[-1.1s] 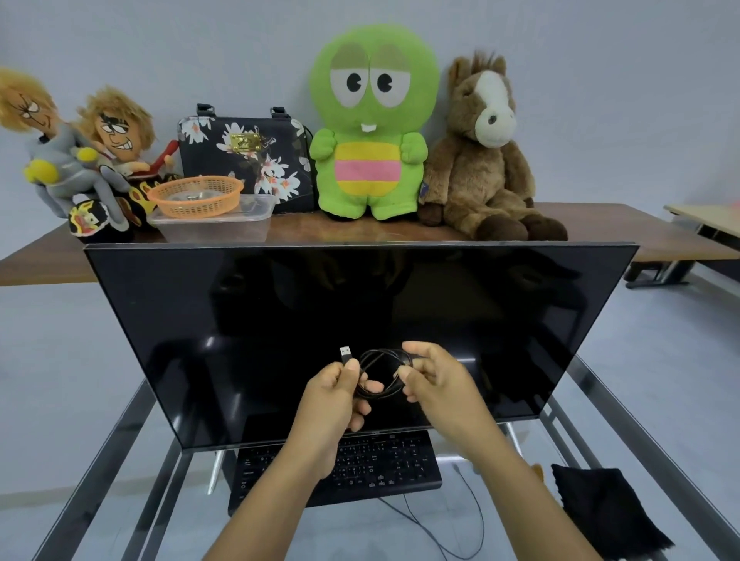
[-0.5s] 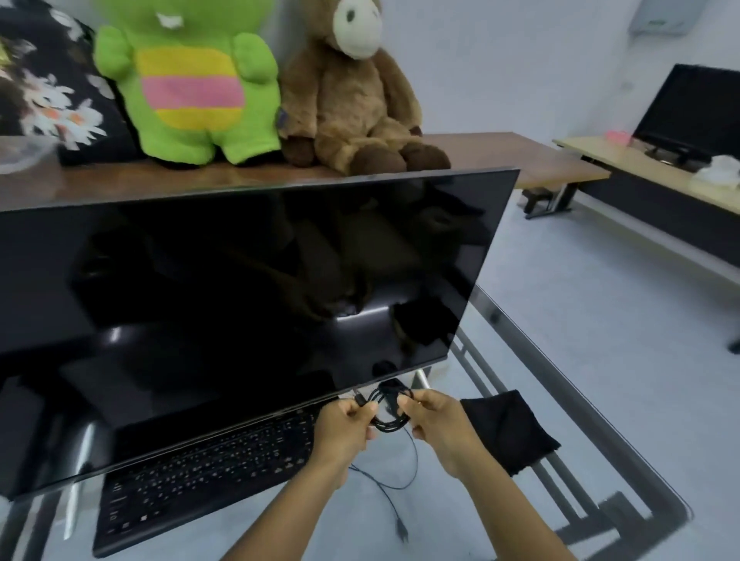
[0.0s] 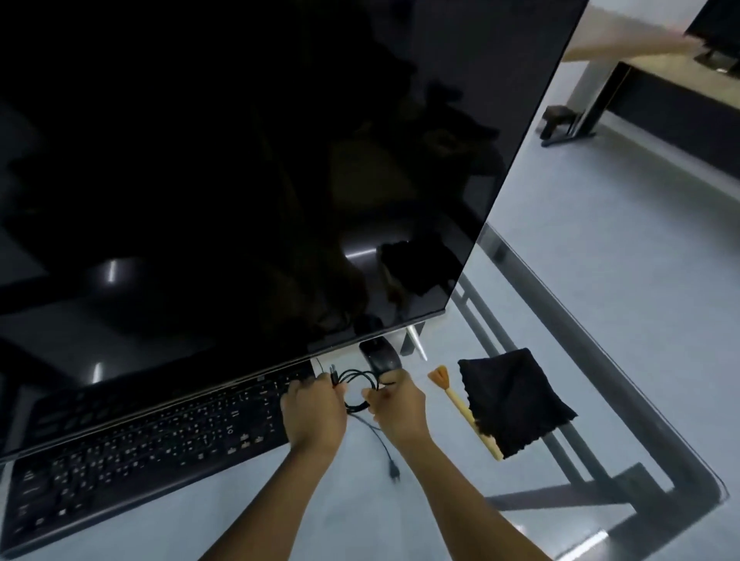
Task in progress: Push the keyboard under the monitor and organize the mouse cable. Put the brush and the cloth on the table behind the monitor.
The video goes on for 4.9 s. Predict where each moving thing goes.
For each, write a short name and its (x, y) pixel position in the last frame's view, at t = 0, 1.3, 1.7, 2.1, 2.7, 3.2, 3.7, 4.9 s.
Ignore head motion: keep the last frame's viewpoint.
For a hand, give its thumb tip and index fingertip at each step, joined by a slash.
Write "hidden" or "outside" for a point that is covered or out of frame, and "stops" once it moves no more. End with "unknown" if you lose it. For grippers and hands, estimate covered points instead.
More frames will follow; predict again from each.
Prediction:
coiled black mouse cable: (356, 389) (338, 369) (335, 365) (335, 365) (335, 365) (335, 365) (335, 365) hidden
small yellow-handled brush: (464, 411) (464, 411) (464, 411) (464, 411) (486, 411) (697, 309) outside (538, 7)
black cleaning cloth: (512, 399) (512, 399) (512, 399) (499, 399) (506, 396) (689, 291) outside (549, 23)
left hand: (343, 376)/(329, 384) (323, 418)/(317, 392) (333, 413)/(320, 393) (436, 383)/(423, 389) (464, 384)/(460, 392) (631, 261)/(628, 296) outside (499, 4)/(470, 41)
right hand: (365, 391)/(379, 386) (347, 393)/(338, 382) (387, 391)/(375, 371) (521, 372)/(521, 357) (529, 373)/(531, 370) (731, 230)/(712, 229) outside (545, 1)/(526, 24)

